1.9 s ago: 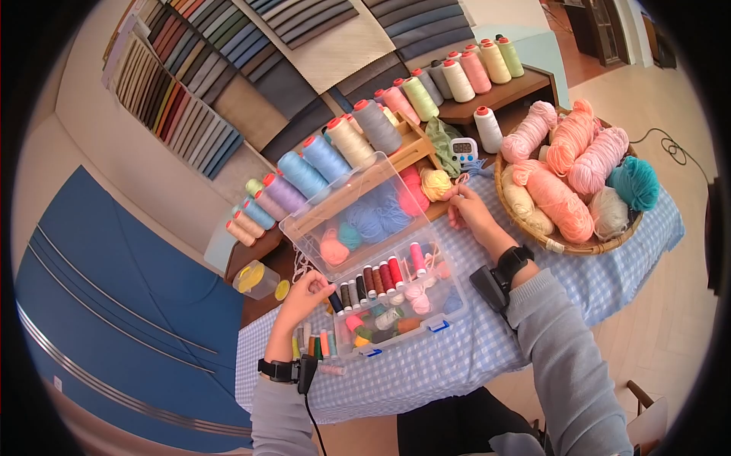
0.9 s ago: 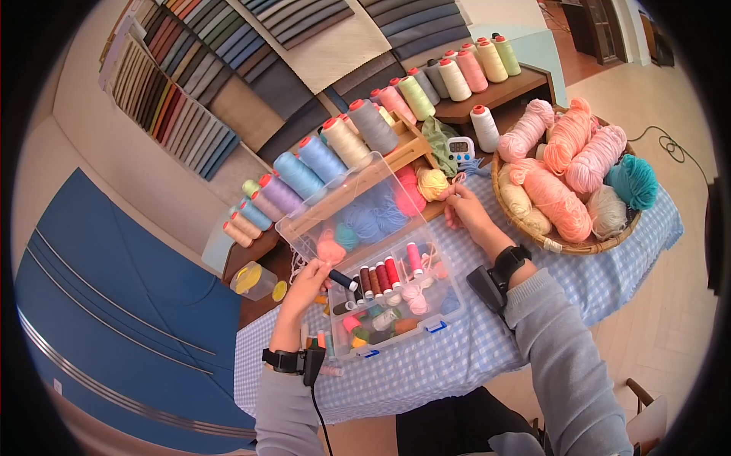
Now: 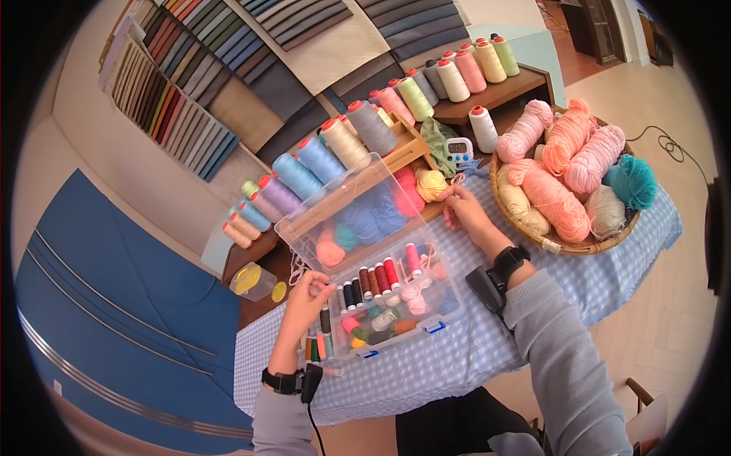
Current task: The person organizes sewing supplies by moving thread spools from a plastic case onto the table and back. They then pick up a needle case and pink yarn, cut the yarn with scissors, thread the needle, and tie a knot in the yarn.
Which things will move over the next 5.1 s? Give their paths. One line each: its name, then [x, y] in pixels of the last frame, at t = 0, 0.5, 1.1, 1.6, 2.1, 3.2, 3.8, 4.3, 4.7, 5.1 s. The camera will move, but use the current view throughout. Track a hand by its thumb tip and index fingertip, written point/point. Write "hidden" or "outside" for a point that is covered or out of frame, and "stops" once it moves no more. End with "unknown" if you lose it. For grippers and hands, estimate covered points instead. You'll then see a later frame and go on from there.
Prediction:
dark green thread spool: [326, 320] [315, 322] [306, 303] [337, 296] stops
pink thread spool: hidden hidden hidden hidden hidden [343, 333] [343, 333] [343, 333] [343, 333] [331, 347]
left hand: [336, 291]/[326, 282] [329, 323]/[319, 311] [315, 313]/[305, 298] [333, 290]/[332, 278] [340, 292]/[336, 277] [305, 280]/[283, 261] [297, 281]/[307, 265] [273, 283]/[282, 267] [271, 286]/[277, 275] [273, 283]/[280, 274]

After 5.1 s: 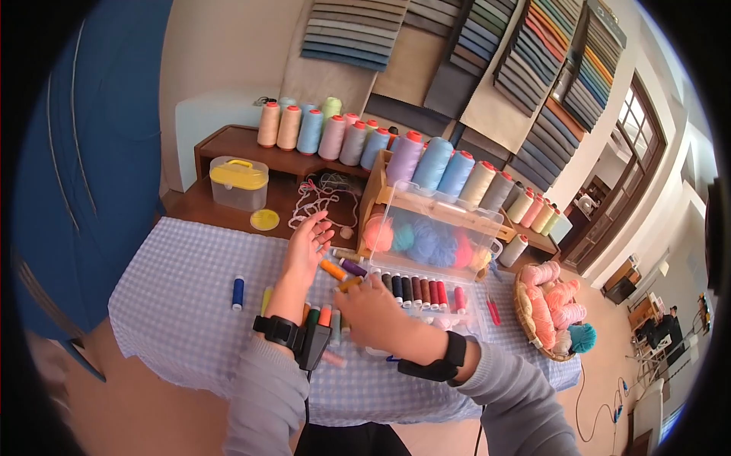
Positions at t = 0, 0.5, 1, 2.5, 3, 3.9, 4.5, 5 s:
pink thread spool: [350, 333] [336, 349] hidden [335, 368] [332, 369] [338, 373] [372, 362] [467, 293]
pale pink thread spool: [333, 358] [333, 358] hidden [322, 365] [319, 367] [326, 368] [362, 364] [472, 293]
left hand: [315, 216]/[323, 213] [279, 204]/[288, 197] [273, 205]/[289, 195] [279, 211]/[288, 204] stops
right hand: [356, 326]/[347, 301] [346, 356]/[335, 333] [338, 367]/[323, 354] [337, 386]/[329, 342] [325, 384]/[321, 337] [336, 382]/[323, 341] [373, 384]/[361, 339] [468, 310]/[470, 277]

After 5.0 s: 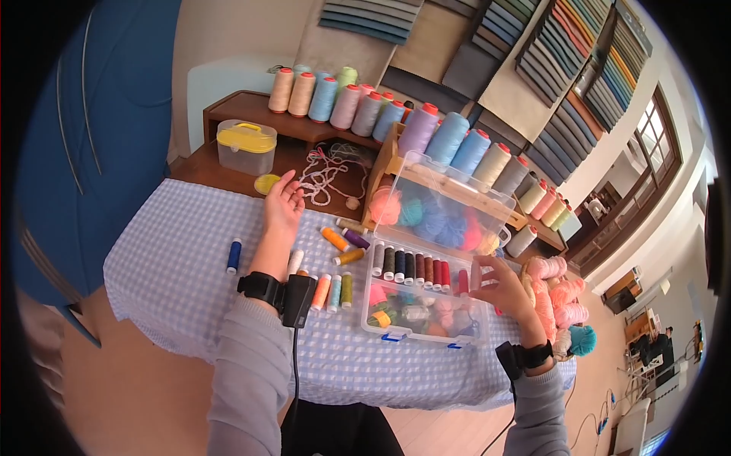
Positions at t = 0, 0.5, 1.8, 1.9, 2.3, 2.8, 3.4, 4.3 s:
pale pink thread spool: [477, 277] [473, 278] [470, 285] [470, 285] [469, 284] [470, 283] [470, 280] [460, 270]
right hand: [472, 295]/[476, 261] [468, 291]/[471, 264] [477, 298]/[478, 272] [477, 297]/[478, 272] [465, 293]/[471, 271] [462, 296]/[469, 274] [457, 287]/[463, 264] [448, 293]/[451, 259]

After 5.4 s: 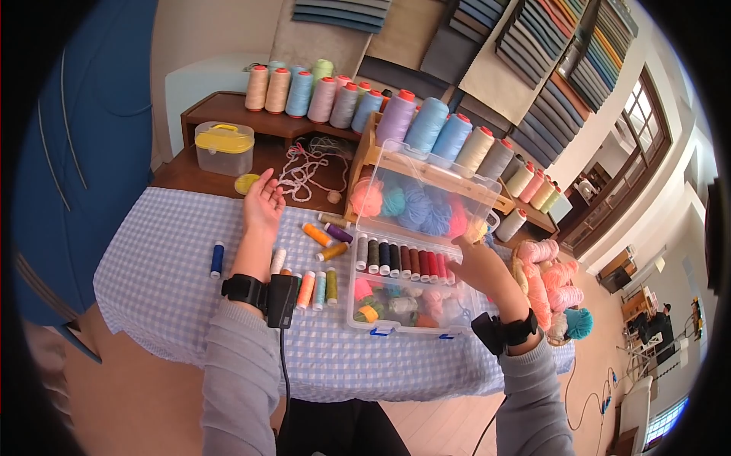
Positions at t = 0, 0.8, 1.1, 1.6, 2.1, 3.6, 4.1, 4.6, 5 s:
white thread spool: [278, 260] [278, 260] [278, 260] [278, 260] [276, 259] [466, 275] stops
yellow thread spool: hidden hidden hidden hidden hidden hidden [261, 274] [267, 275] [265, 258]
royal blue thread spool: [217, 259] [217, 259] [217, 259] [217, 259] [217, 259] [217, 259] [217, 259] [266, 266] [314, 271]
right hand: [451, 264]/[457, 246] [309, 311]/[300, 271] [309, 308]/[302, 271] [284, 276]/[278, 239] [276, 279]/[278, 246] [482, 249]/[475, 255] [479, 251]/[472, 253] stops

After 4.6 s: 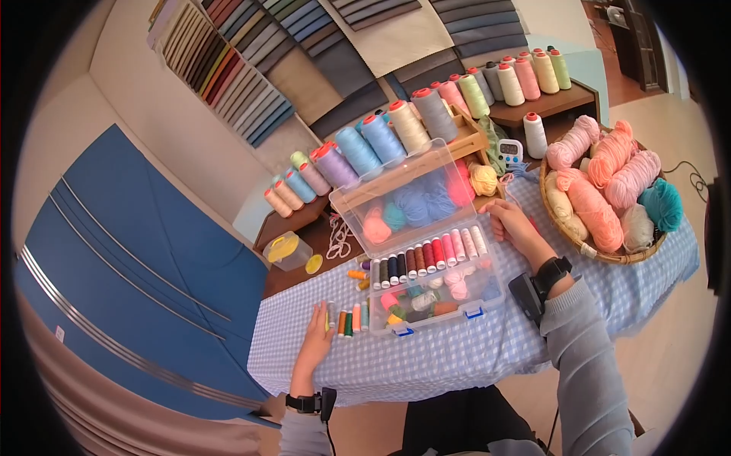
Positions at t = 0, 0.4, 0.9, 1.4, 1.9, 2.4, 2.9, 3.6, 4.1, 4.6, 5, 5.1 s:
dark green thread spool: [384, 271] [384, 271] [384, 271] [384, 271] hidden hidden hidden hidden hidden hidden [379, 286] [392, 303]
yellow thread spool: [327, 320] [321, 311] [377, 281] [403, 294] [427, 299] stops
royal blue thread spool: [325, 315] [346, 306] [379, 291] [401, 306] [390, 271] [397, 266] [399, 269] [395, 268] [397, 264] [402, 270] stops
left hand: [332, 327]/[321, 304] [323, 320]/[317, 312] [378, 294]/[372, 297] [384, 308]/[369, 314] [395, 281]/[382, 278] [400, 263]/[400, 250] [405, 270]/[398, 256] [401, 263]/[387, 257] [409, 252]/[389, 256] [406, 259]/[383, 254] [397, 264]/[381, 265] [403, 288]/[391, 280]

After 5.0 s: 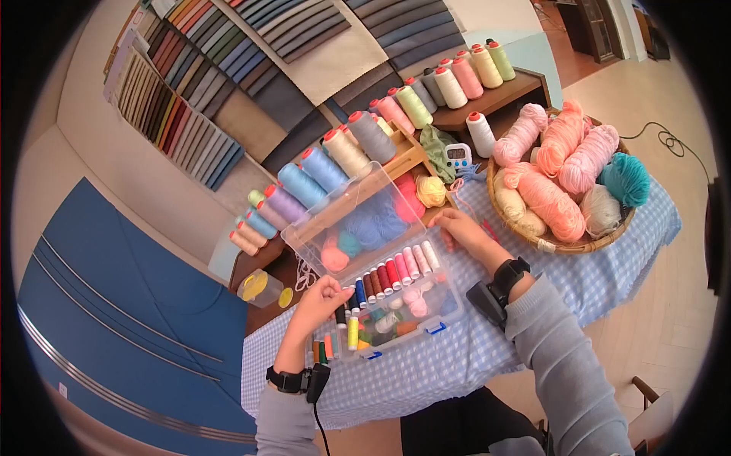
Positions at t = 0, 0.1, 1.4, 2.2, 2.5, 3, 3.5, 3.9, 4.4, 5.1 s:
dark green thread spool: [340, 315] [355, 329] [353, 337] [335, 306] [343, 302] [340, 304] [328, 298] [337, 298] stops
left hand: [352, 291]/[338, 294] [362, 314]/[349, 307] [346, 334]/[340, 322] [335, 296]/[328, 291] [346, 289]/[342, 287] [350, 286]/[328, 292] [334, 278]/[320, 280] [336, 282]/[334, 287] [334, 293]/[333, 296] [315, 281]/[311, 286]

